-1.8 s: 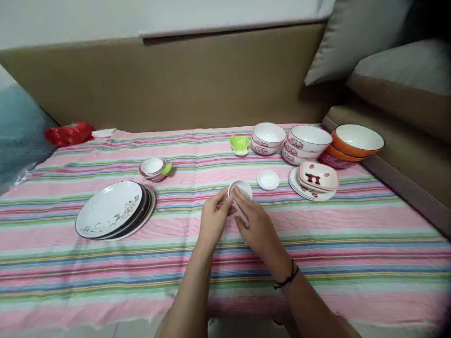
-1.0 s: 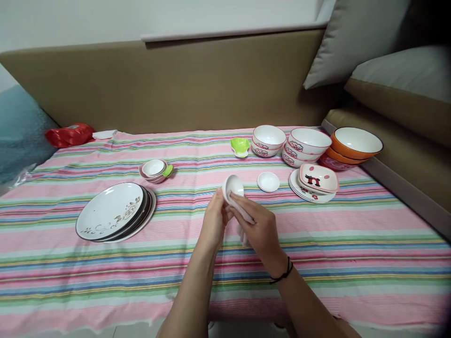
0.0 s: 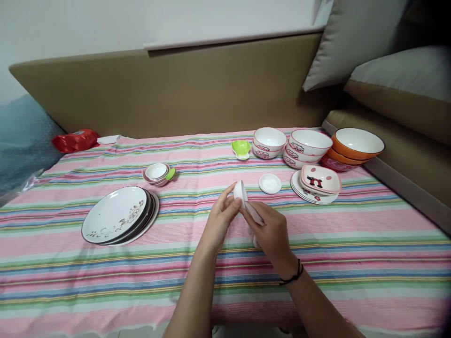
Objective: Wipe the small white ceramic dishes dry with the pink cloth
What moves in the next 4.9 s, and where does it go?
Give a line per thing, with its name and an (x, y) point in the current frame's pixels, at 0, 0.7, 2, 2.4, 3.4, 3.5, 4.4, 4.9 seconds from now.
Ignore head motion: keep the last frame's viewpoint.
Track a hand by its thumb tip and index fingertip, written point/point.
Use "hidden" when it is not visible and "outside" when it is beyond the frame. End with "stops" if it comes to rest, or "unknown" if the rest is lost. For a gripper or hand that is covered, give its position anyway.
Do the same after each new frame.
small white ceramic dish: (240, 194) (240, 196) (223, 186) (237, 180) (235, 188) (234, 188) (236, 187) (229, 182)
pale pink cloth: (253, 214) (249, 214) (234, 206) (250, 198) (245, 203) (244, 201) (244, 202) (240, 208)
left hand: (241, 198)/(238, 183) (231, 191)/(246, 195) (214, 181)/(227, 186) (239, 176)/(237, 173) (226, 183)/(237, 186) (224, 183)/(238, 188) (224, 183)/(233, 180) (223, 183)/(222, 173)
right hand: (244, 210)/(240, 206) (248, 212)/(238, 200) (232, 202)/(221, 194) (240, 193)/(238, 195) (240, 201)/(233, 194) (245, 200)/(233, 190) (242, 202)/(234, 190) (236, 206)/(224, 187)

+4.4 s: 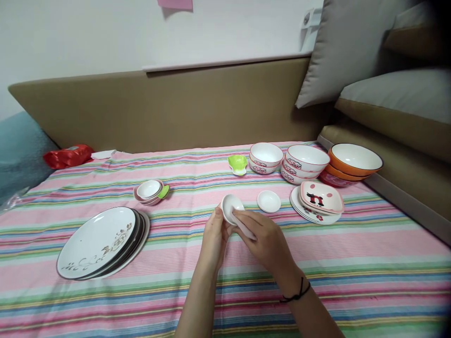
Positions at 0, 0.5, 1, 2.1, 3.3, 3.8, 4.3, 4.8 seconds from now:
small white ceramic dish: (233, 209) (226, 204) (225, 205) (228, 209) (232, 209) (231, 207) (231, 209) (233, 211)
pale pink cloth: (243, 226) (238, 234) (233, 226) (234, 225) (239, 227) (238, 226) (241, 230) (239, 233)
left hand: (220, 206)/(231, 201) (219, 207)/(219, 192) (213, 205)/(219, 192) (215, 207)/(222, 197) (220, 207)/(227, 195) (219, 206)/(225, 194) (220, 207)/(227, 196) (219, 207)/(231, 201)
right hand: (241, 227)/(231, 212) (234, 231)/(220, 211) (233, 231)/(219, 213) (239, 230)/(224, 205) (245, 234)/(229, 205) (246, 233)/(227, 208) (251, 239)/(225, 214) (244, 238)/(221, 215)

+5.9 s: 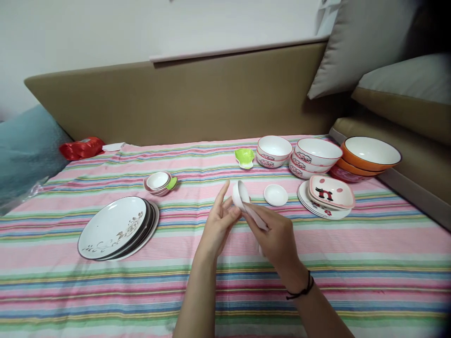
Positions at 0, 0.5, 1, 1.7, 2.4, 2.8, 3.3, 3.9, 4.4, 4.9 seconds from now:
small white ceramic dish: (240, 195) (240, 196) (238, 201) (238, 203) (238, 203) (233, 202) (239, 202) stops
pale pink cloth: (256, 217) (253, 218) (252, 219) (249, 220) (252, 220) (244, 219) (248, 223) (247, 219) (248, 221) (251, 219)
left hand: (241, 207)/(238, 186) (235, 202)/(242, 195) (232, 201)/(237, 191) (228, 199)/(243, 203) (235, 201)/(244, 200) (222, 196)/(238, 199) (230, 197)/(243, 198) (229, 200)/(236, 190) (238, 203)/(236, 186) (240, 205)/(239, 187)
right hand: (247, 216)/(239, 204) (250, 217)/(239, 204) (247, 219)/(238, 203) (245, 220)/(235, 204) (248, 219)/(237, 204) (238, 220)/(233, 209) (238, 218)/(236, 213) (243, 217)/(235, 206) (239, 219)/(235, 211) (241, 216)/(239, 214)

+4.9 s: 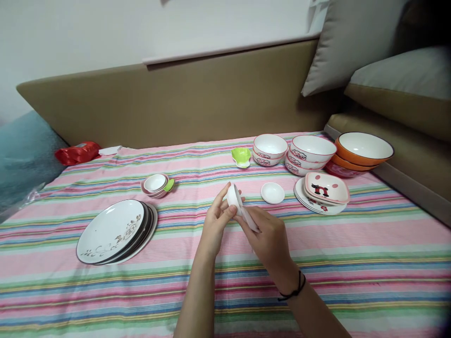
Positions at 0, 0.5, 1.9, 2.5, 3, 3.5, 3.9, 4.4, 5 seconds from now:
small white ceramic dish: (234, 198) (225, 195) (235, 202) (233, 201) (232, 202) (225, 208) (227, 208) (226, 207) (228, 204)
pale pink cloth: (248, 218) (243, 236) (249, 216) (243, 223) (242, 222) (230, 230) (228, 219) (226, 219) (237, 220)
left hand: (237, 205)/(235, 187) (221, 198)/(223, 183) (225, 199)/(233, 190) (220, 195)/(239, 190) (217, 194)/(237, 191) (213, 195)/(227, 187) (215, 196)/(231, 196) (211, 198)/(229, 193) (216, 197)/(225, 189)
right hand: (238, 215)/(236, 213) (234, 215)/(226, 205) (248, 214)/(237, 199) (237, 215)/(230, 196) (236, 223)/(226, 206) (231, 236)/(213, 217) (229, 227)/(217, 205) (228, 230)/(213, 209) (235, 226)/(224, 204)

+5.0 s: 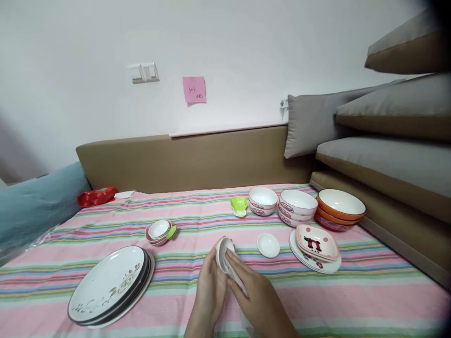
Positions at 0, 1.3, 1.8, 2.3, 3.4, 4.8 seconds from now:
small white ceramic dish: (226, 254) (228, 268) (226, 324) outside (227, 295) (220, 261)
pale pink cloth: (234, 273) (245, 299) outside outside hidden (236, 296)
left hand: (216, 246)/(225, 239) (227, 266)/(231, 249) (212, 315)/(237, 301) outside/(226, 323) (223, 314)/(226, 288) (208, 253)/(236, 257)
right hand: (232, 280)/(223, 255) (234, 285)/(227, 280) unknown

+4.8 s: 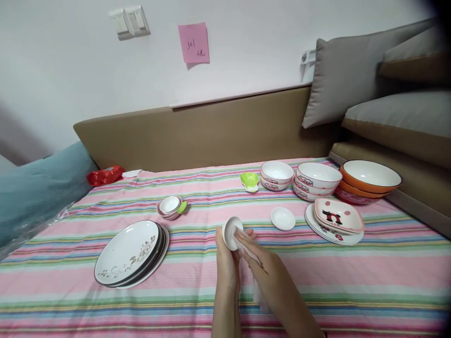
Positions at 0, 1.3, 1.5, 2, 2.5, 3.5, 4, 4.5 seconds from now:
small white ceramic dish: (233, 233) (242, 235) (244, 231) (235, 233) (243, 236) (239, 237) stops
pale pink cloth: (252, 265) (254, 263) (249, 264) (240, 268) (252, 268) (261, 275) (266, 277) hidden
left hand: (220, 225)/(249, 229) (230, 226)/(255, 229) (231, 225)/(262, 232) (223, 227)/(253, 234) (229, 226)/(258, 234) (223, 227)/(254, 229) stops
right hand: (240, 251)/(232, 234) (250, 247)/(241, 232) (244, 248)/(237, 229) (235, 249)/(228, 229) (246, 252)/(237, 231) (252, 256)/(236, 238) (254, 257)/(237, 243) unknown

